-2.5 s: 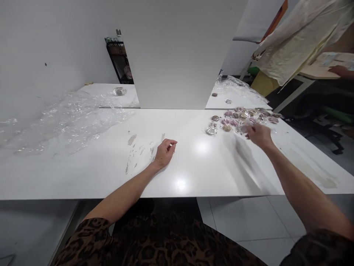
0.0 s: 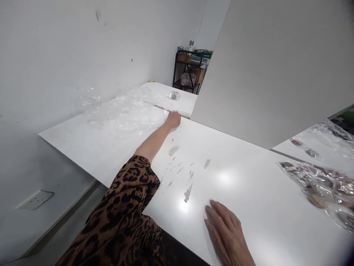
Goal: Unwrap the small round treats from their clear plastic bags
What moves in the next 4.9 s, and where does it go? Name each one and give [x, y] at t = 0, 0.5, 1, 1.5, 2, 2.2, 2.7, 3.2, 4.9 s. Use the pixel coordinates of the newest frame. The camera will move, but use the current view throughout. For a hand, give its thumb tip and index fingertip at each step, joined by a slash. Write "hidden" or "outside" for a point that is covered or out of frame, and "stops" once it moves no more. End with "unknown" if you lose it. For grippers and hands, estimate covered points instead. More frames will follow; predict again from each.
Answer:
clear plastic bag: hidden hidden hidden hidden [182, 100] [182, 100] [182, 100] [182, 133] [209, 187]
left hand: [177, 116]/[180, 112] [179, 117]/[182, 113] [177, 107]/[178, 101] [179, 111]/[179, 108] [175, 109]/[171, 96] [173, 109]/[169, 97] [174, 112]/[176, 108] [181, 124]/[180, 113] [214, 158]/[218, 174]
right hand: [209, 226]/[206, 209] [209, 225]/[206, 209] [210, 224]/[206, 209] [210, 226]/[206, 207] [210, 225]/[206, 208] [210, 224]/[207, 208] [211, 225]/[207, 208] [211, 225]/[207, 210] [217, 191]/[220, 185]

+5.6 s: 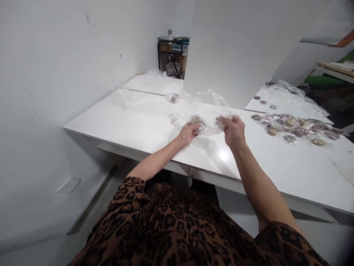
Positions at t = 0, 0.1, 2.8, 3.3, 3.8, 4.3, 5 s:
clear plastic bag: [206, 117] [203, 112] hidden [149, 76] [94, 98] hidden hidden
clear plastic bag: [174, 98] [174, 98] [174, 98] [174, 98] [174, 98] [175, 98] [178, 117]
left hand: [201, 122]/[198, 121] [194, 116]/[192, 115] [206, 102]/[193, 91] [140, 82]/[139, 80] [132, 103]/[117, 99] [156, 120]/[152, 111] [177, 113]/[177, 117]

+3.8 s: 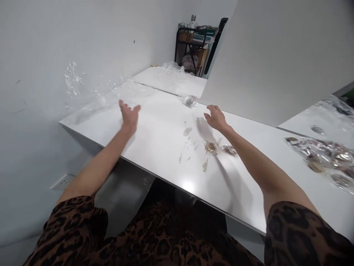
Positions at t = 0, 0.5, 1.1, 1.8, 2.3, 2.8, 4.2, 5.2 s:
clear plastic bag: [190, 101] [192, 100] [199, 139] [209, 157] [209, 166] [218, 169] [277, 84] [338, 134]
brown round treat: hidden hidden hidden hidden [199, 153] [202, 148] [207, 151] hidden
left hand: [140, 104]/[123, 95] [166, 128]/[162, 115] [199, 132]/[196, 133] [205, 143]/[205, 144] [203, 140]/[198, 131] [211, 160]/[197, 137] [206, 144]/[207, 142] [306, 136]/[286, 132]
right hand: [202, 113]/[204, 110] [190, 104]/[191, 102] [211, 143]/[209, 138] [230, 144]/[229, 142] [212, 166]/[217, 154] [228, 142]/[226, 146] unknown

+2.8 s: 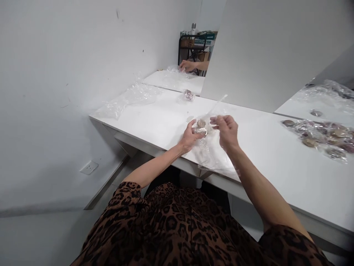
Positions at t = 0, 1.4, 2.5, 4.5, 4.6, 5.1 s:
clear plastic bag: [211, 137] [248, 67] [283, 92] hidden hidden hidden
brown round treat: [200, 126] [205, 131] hidden hidden hidden hidden
left hand: [207, 133]/[196, 119] [204, 125]/[205, 124] [270, 100]/[261, 102] [323, 94]/[302, 98] [294, 112]/[285, 111] [196, 99]/[196, 94]

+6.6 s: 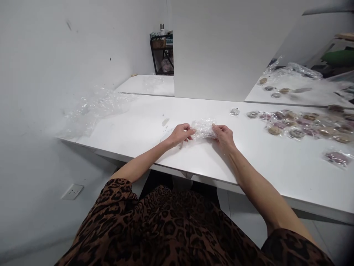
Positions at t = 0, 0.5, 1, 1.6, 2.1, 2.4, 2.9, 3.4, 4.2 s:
clear plastic bag: [202, 130] [212, 128] [208, 133] [189, 136] [186, 136] [192, 137] [183, 142] [183, 138] [197, 138]
purple round treat: hidden [201, 135] [213, 133] [183, 136] [189, 135] [192, 132] [188, 133] [186, 133] [198, 127]
left hand: [200, 128]/[190, 131] [215, 110]/[209, 116] [190, 126]/[186, 119] [169, 122]/[166, 116] [177, 110]/[171, 104] [194, 127]/[186, 122] [191, 122]/[189, 126] [185, 121]/[184, 124] [179, 125]/[182, 126]
right hand: [211, 124]/[215, 129] [213, 125]/[211, 125] [235, 116]/[230, 120] [219, 123]/[228, 116] [186, 124]/[192, 127] [193, 119]/[199, 125] [197, 120]/[200, 125] [199, 117]/[202, 122] [202, 103]/[210, 107]

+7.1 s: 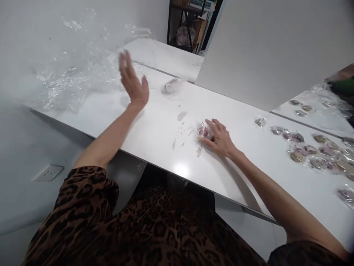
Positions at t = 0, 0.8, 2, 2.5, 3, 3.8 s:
clear plastic bag: [173, 86] [169, 81] [221, 129] [238, 118] [207, 118] [208, 135]
brown round treat: hidden hidden [216, 129] [223, 120] [210, 121] [213, 130]
left hand: [149, 58]/[154, 62] [182, 94]/[174, 79] [209, 111]/[204, 109] [211, 110]/[202, 124] [213, 118]/[204, 119] [216, 125]/[202, 121]
right hand: [199, 137]/[204, 123] [293, 135]/[301, 134] [226, 128]/[221, 125] [237, 130]/[235, 122] [227, 127]/[223, 123] [222, 131]/[220, 135]

